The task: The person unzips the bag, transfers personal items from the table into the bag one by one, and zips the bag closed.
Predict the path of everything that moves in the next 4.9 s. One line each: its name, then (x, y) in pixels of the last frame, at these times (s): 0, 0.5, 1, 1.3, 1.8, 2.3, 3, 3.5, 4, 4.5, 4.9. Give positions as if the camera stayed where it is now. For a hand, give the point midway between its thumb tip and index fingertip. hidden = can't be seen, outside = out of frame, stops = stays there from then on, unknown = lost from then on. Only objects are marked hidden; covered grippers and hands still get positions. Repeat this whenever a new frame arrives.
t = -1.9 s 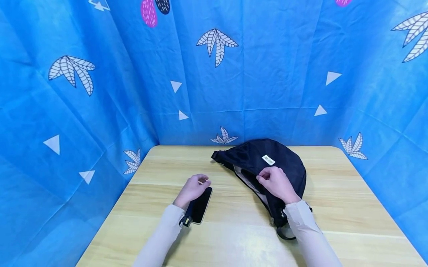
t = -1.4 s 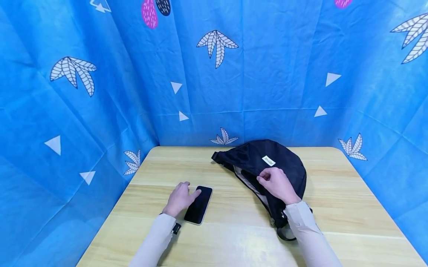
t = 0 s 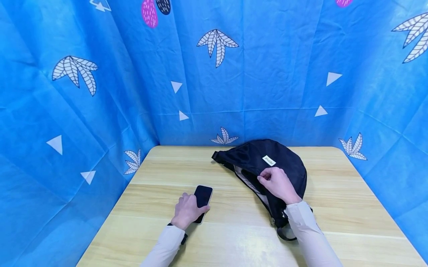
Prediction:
black smartphone: (199, 204) (200, 204) (200, 205) (200, 206) (201, 207) (203, 206) (208, 203) (212, 200) (219, 196) (225, 194) (231, 191)
left hand: (200, 208) (199, 207) (197, 206) (194, 205) (193, 205) (195, 204) (199, 201) (203, 199) (210, 196) (216, 194) (223, 192)

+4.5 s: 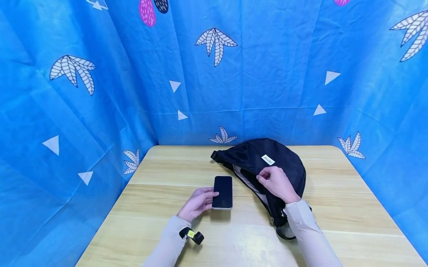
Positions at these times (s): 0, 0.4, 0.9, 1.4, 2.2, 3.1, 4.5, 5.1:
black smartphone: (223, 192) (229, 189) (235, 187) (241, 184) (249, 181) (254, 181) hidden hidden
left hand: (215, 193) (221, 191) (227, 188) (234, 185) (242, 182) (249, 180) stops

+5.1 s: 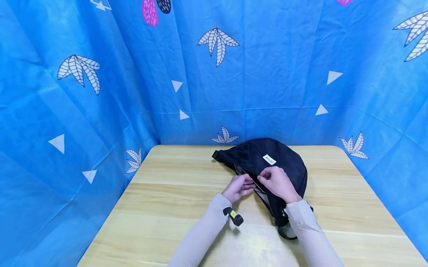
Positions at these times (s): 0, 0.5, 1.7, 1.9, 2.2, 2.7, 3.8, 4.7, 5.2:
black crescent zip bag: (270, 168) (269, 168) (268, 173) (268, 173) (267, 173) (267, 173) (262, 173) (248, 171) (242, 170)
left hand: (250, 180) (232, 173) (207, 160) (207, 157) (212, 151) (216, 151) (214, 159) (200, 175) (194, 186)
right hand: (257, 179) (257, 180) (290, 188) (301, 189) (307, 194) (298, 194) (295, 189) (285, 174) (278, 166)

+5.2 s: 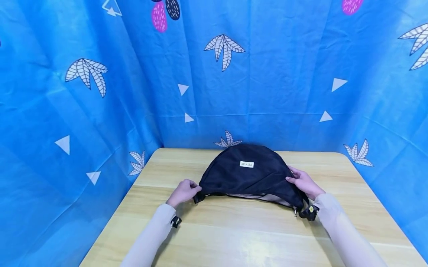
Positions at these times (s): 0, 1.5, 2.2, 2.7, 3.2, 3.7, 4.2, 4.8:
left hand: (198, 190) (250, 184) (283, 207) (287, 206) (289, 206) (290, 208) stops
right hand: (283, 172) (294, 184) (296, 196) (295, 193) (295, 193) (294, 195) (295, 196) (295, 199)

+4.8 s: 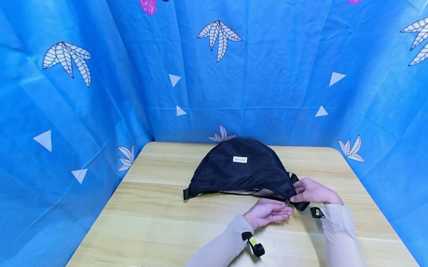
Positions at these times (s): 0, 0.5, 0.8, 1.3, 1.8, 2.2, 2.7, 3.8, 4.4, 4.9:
left hand: (285, 207) (282, 207) (281, 206) (280, 204) (283, 205) (282, 205) (281, 205) (278, 205) (276, 204) (274, 204)

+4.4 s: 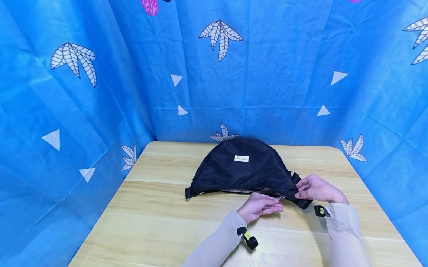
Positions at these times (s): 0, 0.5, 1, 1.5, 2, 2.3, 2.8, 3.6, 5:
left hand: (277, 203) (275, 203) (274, 202) (272, 202) (272, 202) (271, 202) (270, 201) (268, 201) (264, 200)

